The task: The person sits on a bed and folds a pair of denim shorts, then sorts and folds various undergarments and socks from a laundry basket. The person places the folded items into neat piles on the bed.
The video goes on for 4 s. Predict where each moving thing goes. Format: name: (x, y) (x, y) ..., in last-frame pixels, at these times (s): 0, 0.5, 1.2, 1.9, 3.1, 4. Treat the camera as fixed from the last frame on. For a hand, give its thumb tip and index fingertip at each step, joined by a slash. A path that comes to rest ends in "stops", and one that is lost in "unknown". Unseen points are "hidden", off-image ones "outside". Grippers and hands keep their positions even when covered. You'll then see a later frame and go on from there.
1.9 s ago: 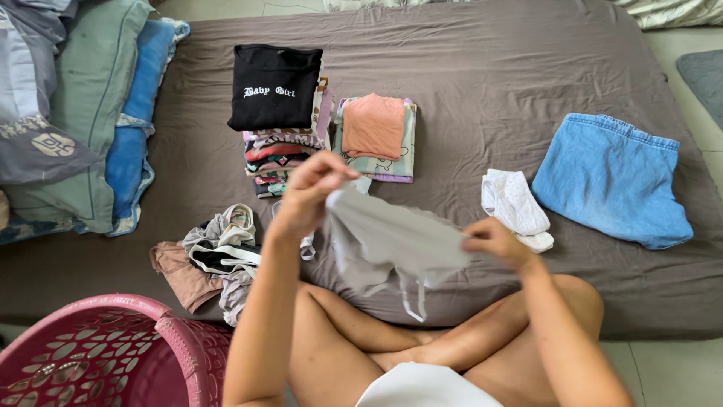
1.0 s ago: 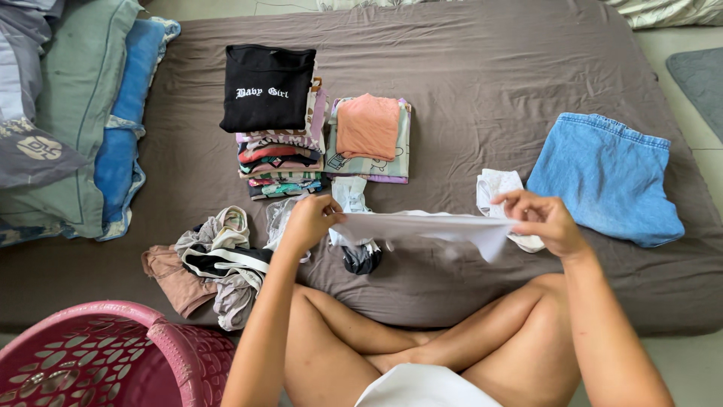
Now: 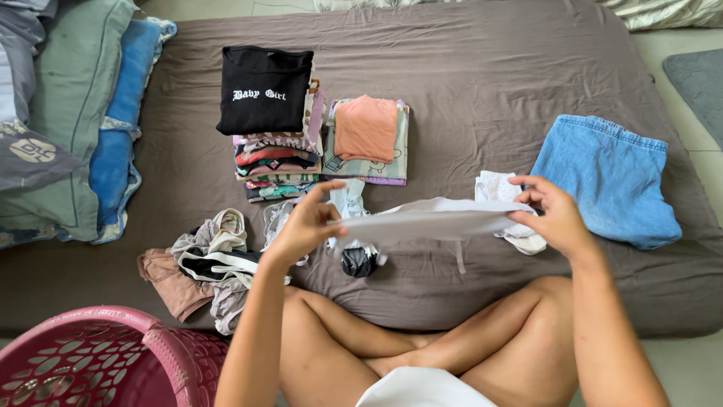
white strappy crop top: (429, 223) (421, 225) (372, 175) (351, 208) (347, 221) (347, 221)
black underwear with white trim: (218, 266) (218, 266) (218, 266) (218, 266) (315, 271) (430, 276)
left hand: (345, 233)/(343, 189) (415, 246)/(428, 231) (334, 192)/(332, 188) (343, 269)/(342, 257) (250, 256)/(266, 251) (395, 316)/(413, 310)
right hand: (510, 215)/(511, 186) (442, 259)/(438, 243) (415, 182)/(410, 162) (342, 239)/(342, 208) (358, 237)/(341, 206) (453, 212)/(433, 211)

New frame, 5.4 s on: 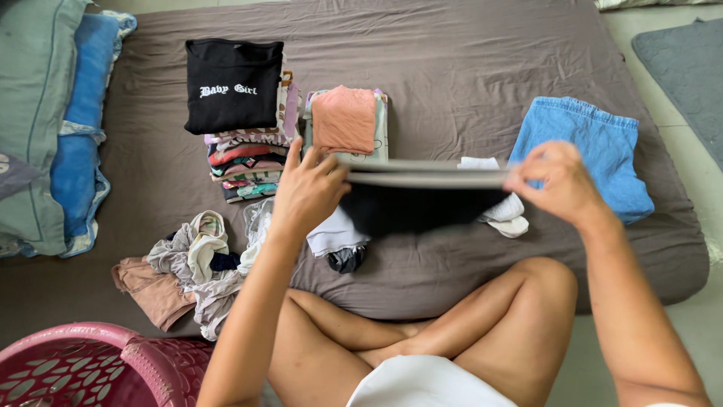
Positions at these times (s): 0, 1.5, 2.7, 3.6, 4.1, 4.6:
black underwear with white trim: (418, 200) (413, 209) (424, 229) (434, 179) (427, 192) (427, 192)
left hand: (347, 187)/(343, 172) (378, 223)/(366, 201) (388, 245)/(379, 247) (426, 228)/(408, 200) (423, 275)/(410, 249) (216, 309)/(199, 306)
right hand: (510, 184)/(515, 183) (464, 199)/(460, 193) (460, 234)/(473, 248) (479, 206)/(504, 186) (391, 225)/(404, 191) (260, 299)/(242, 280)

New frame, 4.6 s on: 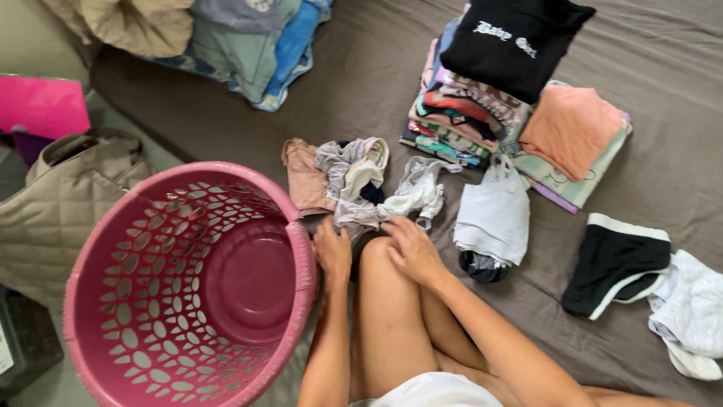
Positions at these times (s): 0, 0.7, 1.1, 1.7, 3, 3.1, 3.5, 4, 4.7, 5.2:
pale lilac underwear with cartoon print: (357, 216) (474, 277) (522, 287) (540, 315) (595, 259) (581, 297) (590, 273) (615, 284) (561, 298) (542, 259)
left hand: (343, 230)/(332, 218) (470, 261)/(471, 262) (520, 271)/(530, 276) (469, 283)/(458, 281) (510, 236)/(506, 230) (505, 233)/(508, 226) (499, 244)/(496, 232) (612, 303)/(619, 290) (548, 269)/(538, 257) (494, 285)/(501, 271)
right hand: (389, 248)/(386, 223) (482, 278)/(485, 245) (525, 302)/(549, 290) (594, 326)/(587, 303) (666, 307)/(667, 294) (665, 308)/(665, 295) (666, 302)/(666, 295) (610, 294)/(624, 286) (569, 252)/(566, 243) (530, 201)/(542, 199)

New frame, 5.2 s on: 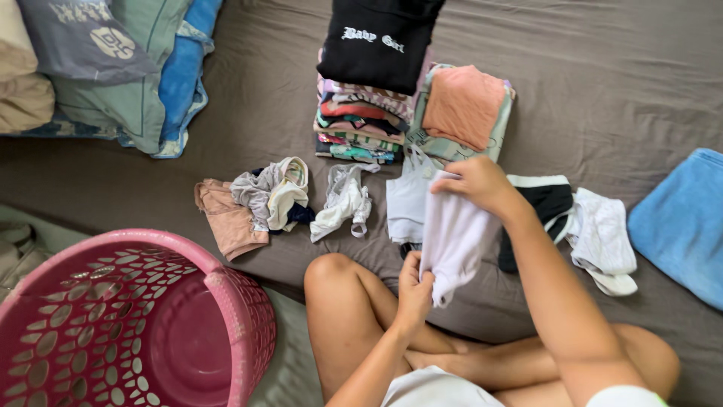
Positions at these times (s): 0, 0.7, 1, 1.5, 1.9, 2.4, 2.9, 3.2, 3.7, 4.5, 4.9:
pale lilac underwear with cartoon print: (458, 237) (417, 204) (424, 202) (433, 208) stops
pastel striped underwear: (287, 190) (276, 186) (270, 187) (344, 258) (431, 311) (470, 333) (450, 264) (461, 260) (552, 209) (552, 259) (538, 256)
left hand: (431, 271)/(434, 256) (283, 213)/(264, 208) (257, 203)/(256, 191) (291, 262)/(297, 253) (398, 280)/(391, 261) (473, 342)/(494, 380) (394, 245)/(379, 241) (402, 246)/(387, 242) (454, 209)/(462, 184) (468, 262)/(481, 243) (478, 223)/(484, 198)
right hand: (432, 187)/(445, 181) (380, 208)/(404, 170) (387, 235)/(415, 200) (379, 229)/(369, 216) (414, 275)/(394, 267) (471, 257)/(463, 253) (499, 326)/(493, 319) (509, 289)/(520, 274) (624, 227)/(635, 221) (616, 305)/(615, 297) (603, 251)/(620, 235)

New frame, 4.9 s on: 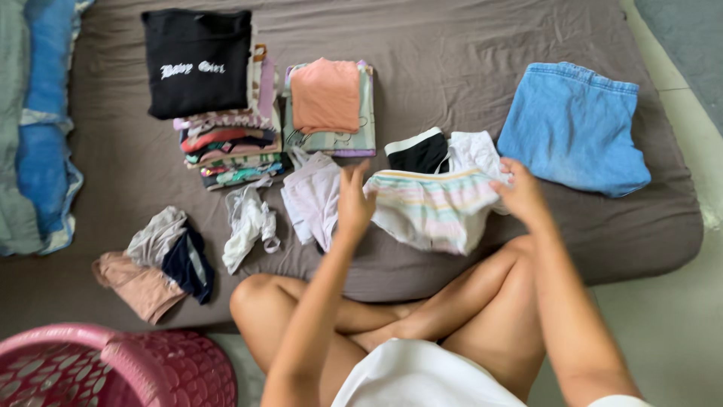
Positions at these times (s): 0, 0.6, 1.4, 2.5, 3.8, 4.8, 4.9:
pastel striped underwear: (434, 207) (429, 201) (427, 217) (435, 207) (416, 196) (426, 173) (423, 163)
left hand: (374, 198)/(369, 173) (450, 240)/(437, 234) (425, 279)/(423, 274) (438, 221)/(424, 180) (388, 173)/(382, 160) (407, 150)/(413, 123) (410, 170)/(406, 142)
right hand: (490, 182)/(499, 163) (429, 198)/(426, 193) (471, 191)/(480, 184) (457, 198)/(458, 187) (466, 231)/(442, 218) (440, 203)/(446, 209) (436, 174)/(439, 160)

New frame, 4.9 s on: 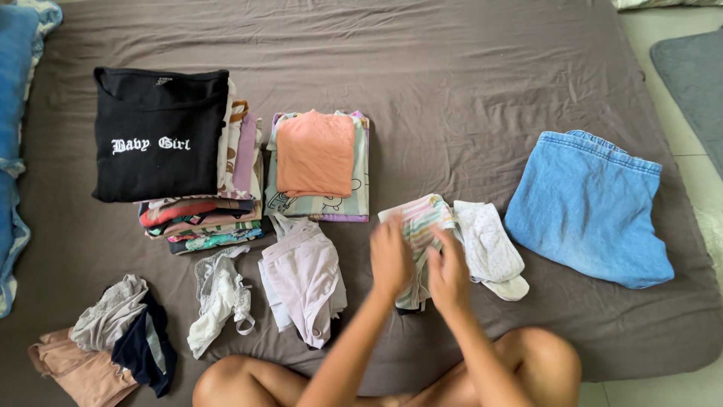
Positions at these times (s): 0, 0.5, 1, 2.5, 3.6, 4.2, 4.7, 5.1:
dusty pink underwear: (81, 371) (81, 371) (81, 371) (277, 336) (368, 359) (391, 371) (346, 338) (356, 348)
left hand: (404, 240)/(400, 211) (440, 331)/(438, 294) (186, 363)/(170, 358) (262, 386)/(226, 364) (333, 345)/(321, 321) (338, 358)/(305, 355) (368, 323)/(364, 318) (368, 323)/(369, 327)
right hand: (433, 253)/(437, 235) (418, 228)/(442, 206) (317, 280)/(325, 242) (293, 313)/(290, 298) (415, 310)/(402, 298) (432, 289)/(421, 289) (394, 345)/(395, 326) (395, 336)/(394, 340)

